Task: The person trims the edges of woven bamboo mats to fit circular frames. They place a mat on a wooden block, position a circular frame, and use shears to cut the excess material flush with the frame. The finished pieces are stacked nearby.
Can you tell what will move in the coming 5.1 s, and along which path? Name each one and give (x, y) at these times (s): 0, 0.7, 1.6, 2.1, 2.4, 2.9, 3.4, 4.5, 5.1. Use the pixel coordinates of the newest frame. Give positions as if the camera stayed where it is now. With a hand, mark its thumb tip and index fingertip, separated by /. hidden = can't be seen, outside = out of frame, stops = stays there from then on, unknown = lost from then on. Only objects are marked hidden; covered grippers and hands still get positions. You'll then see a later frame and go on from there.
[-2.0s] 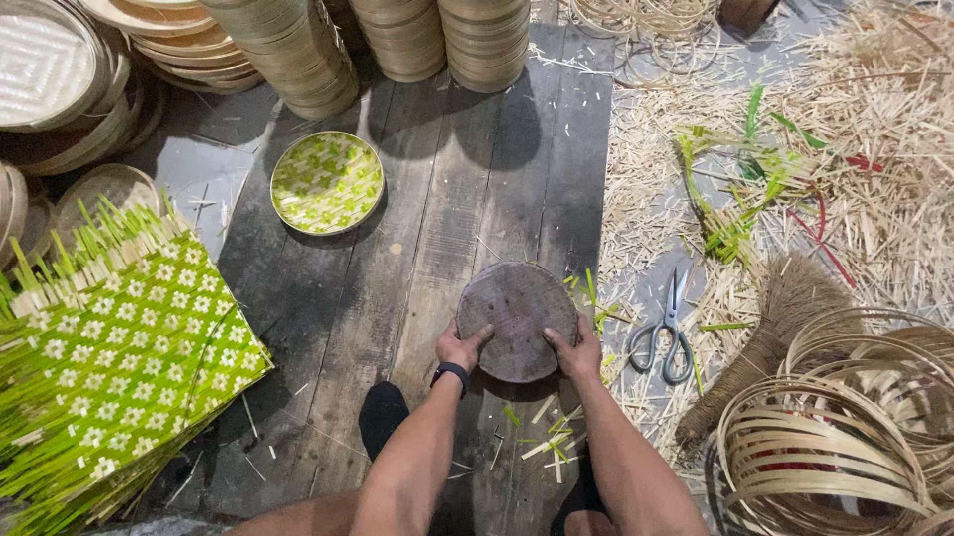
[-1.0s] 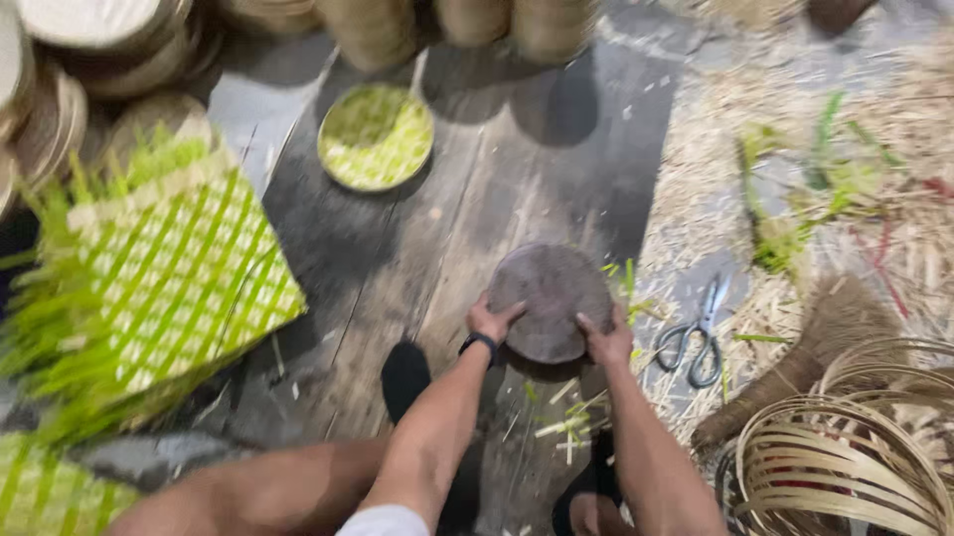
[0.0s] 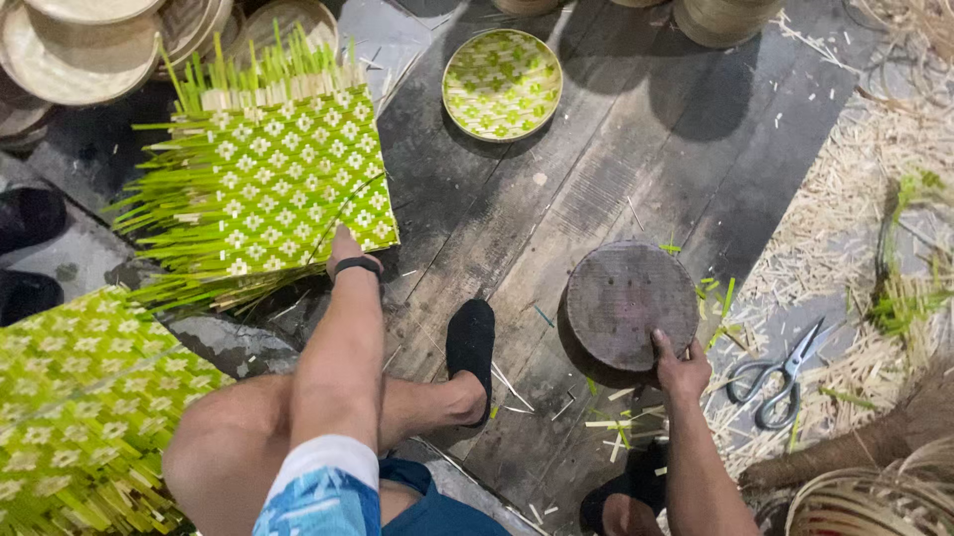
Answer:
round wooden block: (630, 305) (646, 314) (637, 311) (654, 272) (654, 272) (654, 272) hidden hidden hidden
green and white woven bamboo mat: (291, 182) (316, 197) (303, 210) (317, 207) (253, 172) (285, 91) (717, 266) (702, 305) (676, 298)
round green woven tray: (501, 85) (501, 85) (501, 85) (501, 85) (512, 77) (614, 95) (580, 90) stops
long loose green bamboo strip: (343, 201) hidden (326, 272) (244, 233) (192, 208) (387, 229) (631, 256) (666, 364) (666, 364)
left hand: (337, 225)/(343, 239) (359, 251)/(356, 256) (296, 275)/(249, 307) (270, 265)/(222, 281) (260, 245)/(217, 252) (335, 187)/(311, 174) (579, 231)/(572, 225) (602, 343)/(647, 324) (605, 348)/(651, 331)
right hand: (656, 334)/(682, 334) (671, 342)/(689, 339) (661, 339)/(721, 340) (588, 194)/(592, 170) (524, 144)/(522, 131) (600, 152)/(605, 135) (754, 337)/(752, 329) (723, 325)/(756, 314) (651, 288)/(678, 254)

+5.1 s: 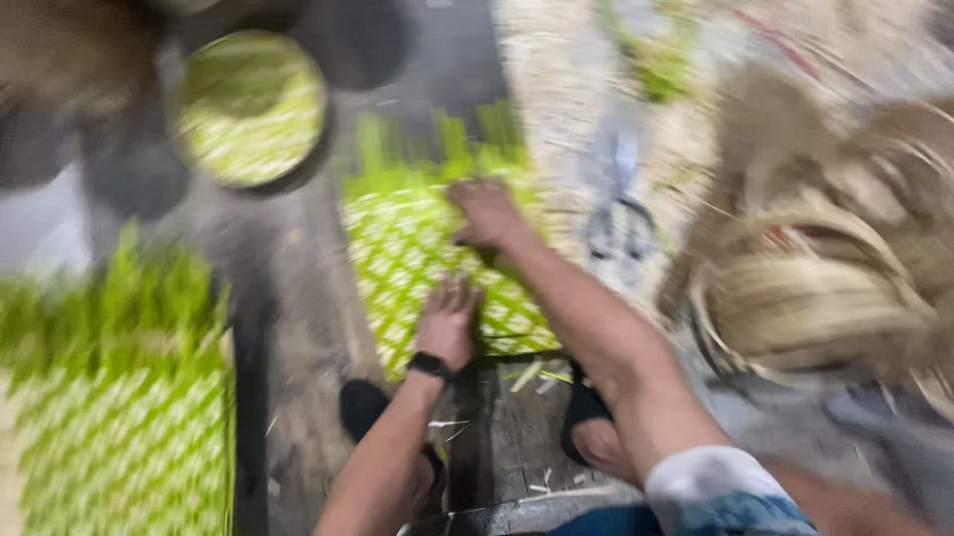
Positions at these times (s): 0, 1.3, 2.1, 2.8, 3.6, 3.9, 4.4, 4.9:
circular bamboo hoop frame: hidden (770, 414) (602, 508) (525, 369) (461, 285) (440, 294) (341, 233) (338, 250)
long loose green bamboo strip: (457, 373) (457, 373) (457, 373) (457, 373) (457, 373) (457, 373) (444, 379) (605, 248)
left hand: (458, 332)/(478, 284) (703, 405)/(714, 370) (466, 298)/(497, 378) (415, 279)/(405, 322) (344, 295)/(360, 301) (336, 283)/(342, 285) (270, 284)/(287, 295) (267, 295)/(283, 302)
right hand: (452, 241)/(447, 191) (829, 444)/(838, 403) (519, 412)/(544, 402) (620, 265)/(612, 298) (551, 273)/(553, 253) (526, 263)/(521, 261) (453, 369)/(475, 344) (468, 354)/(465, 351)

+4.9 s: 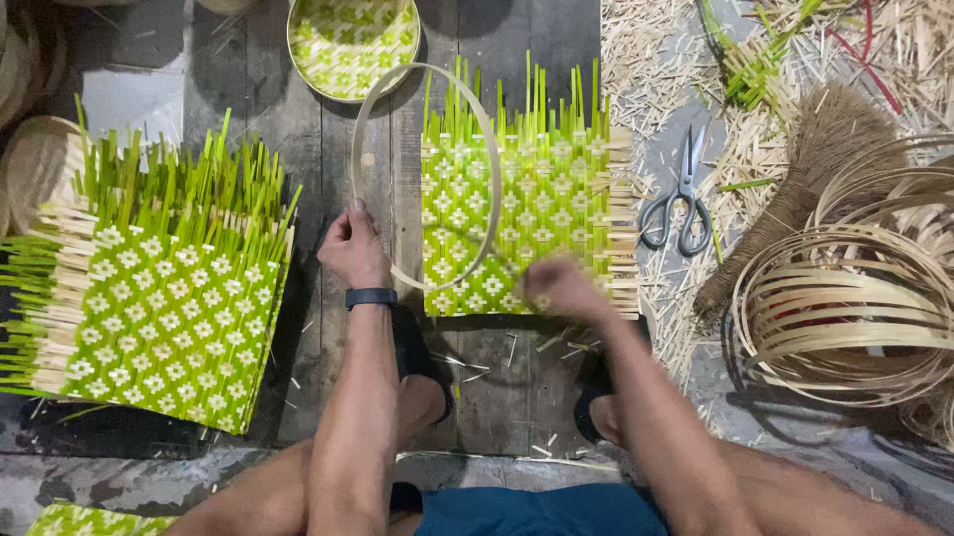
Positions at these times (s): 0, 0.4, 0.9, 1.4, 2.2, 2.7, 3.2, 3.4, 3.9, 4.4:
green and white woven bamboo mat: (517, 220) (517, 220) (517, 220) (517, 220) (517, 220) (522, 199) (523, 200) (519, 205) (515, 222) (517, 226)
circular bamboo hoop frame: (426, 176) (516, 225) (517, 221) (511, 223) (514, 232) (522, 215) (519, 214) (519, 211) (518, 224) (520, 228)
long loose green bamboo strip: (648, 245) (780, 179) stops
left hand: (358, 202)/(367, 213) (441, 222)/(435, 222) (449, 220)/(438, 215) (441, 225)/(430, 224) (449, 230)/(441, 222) (504, 151)/(501, 152) (509, 146)/(506, 139) (509, 148)/(509, 147) (508, 156)/(499, 168) (520, 155)/(509, 172)
right hand: (526, 296)/(523, 294) (583, 221)/(593, 203) (585, 216)/(591, 209) (580, 220)/(588, 214) (560, 231)/(575, 215) (487, 290)/(484, 246) (491, 279)/(487, 242) (529, 163)/(528, 138) (561, 162)/(577, 160) (566, 167)/(563, 185)

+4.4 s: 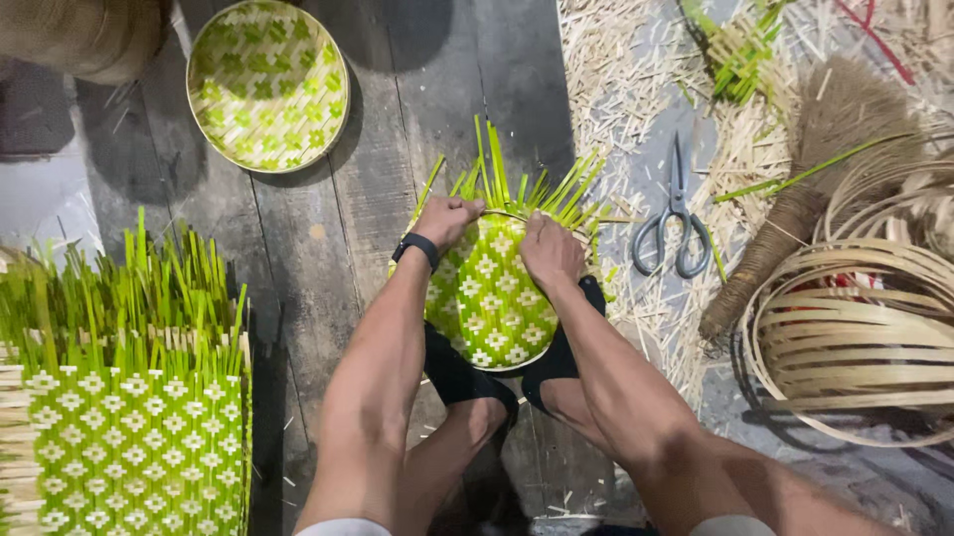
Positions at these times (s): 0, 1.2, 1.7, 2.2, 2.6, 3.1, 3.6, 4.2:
left hand: (483, 203)/(474, 221) (418, 245)/(419, 260) (406, 259)/(422, 278) (460, 226)/(448, 223) (490, 210)/(474, 223) (485, 385)/(475, 277) (503, 351)/(486, 276) (508, 331)/(509, 283)
right hand: (538, 218)/(538, 231) (419, 236)/(458, 235) (412, 245)/(455, 237) (533, 224)/(538, 228) (543, 222)/(548, 239) (536, 378)/(487, 284) (508, 363)/(517, 306) (553, 302)/(539, 311)

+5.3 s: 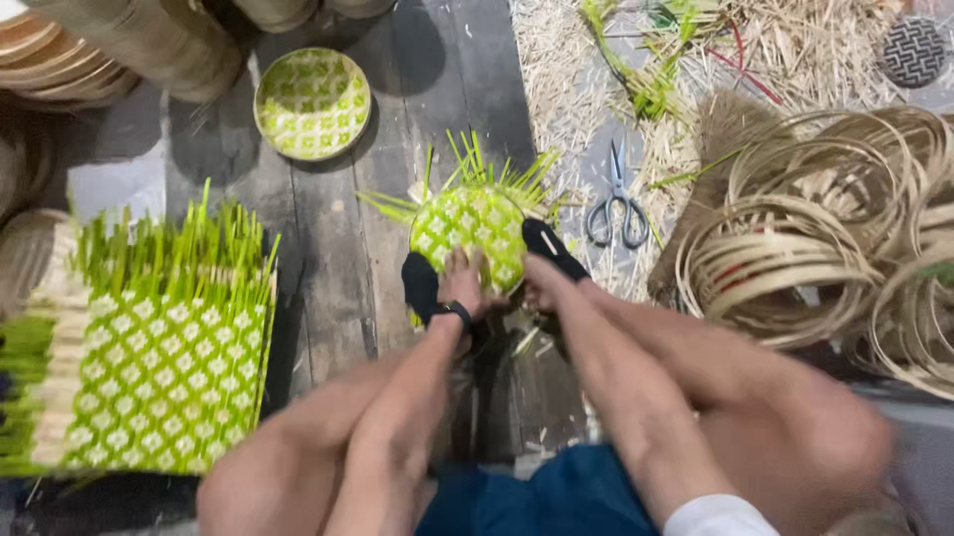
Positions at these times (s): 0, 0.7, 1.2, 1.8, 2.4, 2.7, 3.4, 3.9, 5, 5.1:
round wooden block: hidden hidden (472, 208) (493, 211) (496, 198) (491, 210) (493, 213) (495, 215) (504, 217) (505, 217)
green and white woven bamboo mat: (470, 241) (462, 244) (482, 214) (503, 218) (506, 202) (499, 214) (499, 218) (500, 219) (506, 221) (507, 221)
circular bamboo hoop frame: (470, 244) (464, 247) (472, 208) (493, 211) (496, 198) (491, 210) (493, 213) (495, 215) (504, 217) (505, 217)
metal shears: (617, 201) (617, 201) (617, 201) (607, 178) (622, 215) (596, 273) (572, 217) (565, 203) (574, 222) (583, 227)
left hand: (500, 293)/(473, 240) (400, 239)/(383, 243) (359, 206)/(393, 206) (491, 224)/(514, 181) (503, 225)/(489, 162) (520, 227)/(467, 180) (522, 236)/(475, 182) (519, 245)/(477, 185) (489, 234)/(496, 185) (489, 235)/(497, 186)
right hand: (504, 253)/(510, 270) (525, 231)/(537, 224) (570, 171)/(544, 178) (598, 215)/(628, 199) (602, 238)/(615, 242) (586, 282)/(605, 280) (577, 236)/(606, 226) (585, 222)/(597, 207) (587, 240)/(611, 225) (586, 239)/(602, 223)

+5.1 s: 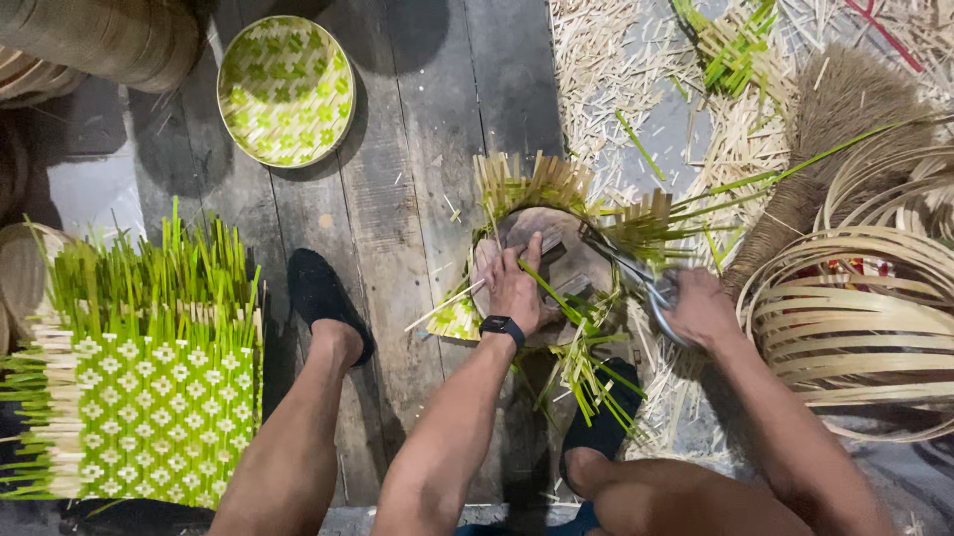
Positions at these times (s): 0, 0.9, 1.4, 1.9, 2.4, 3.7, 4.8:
round wooden block: (544, 271) (538, 274) (535, 277) (523, 278) (520, 277) (523, 283) (513, 289)
green and white woven bamboo mat: (547, 275) (541, 277) (538, 280) (526, 278) (523, 277) (523, 283) (513, 286)
circular bamboo hoop frame: (544, 271) (538, 274) (535, 277) (523, 278) (520, 277) (523, 283) (513, 289)
metal shears: (644, 280) (621, 228) (628, 224) (638, 219) (637, 215) (612, 221) (584, 231)
left hand: (524, 289)/(535, 233) (543, 299)/(537, 234) (528, 307)/(546, 240) (511, 294)/(518, 237) (563, 268)/(493, 243) (559, 320)/(535, 248) (522, 322)/(538, 289)
right hand: (646, 298)/(668, 272) (636, 245)/(658, 254) (652, 233)/(657, 226) (650, 223)/(658, 227) (654, 221)/(650, 216) (626, 232)/(643, 226) (622, 243)/(640, 219)

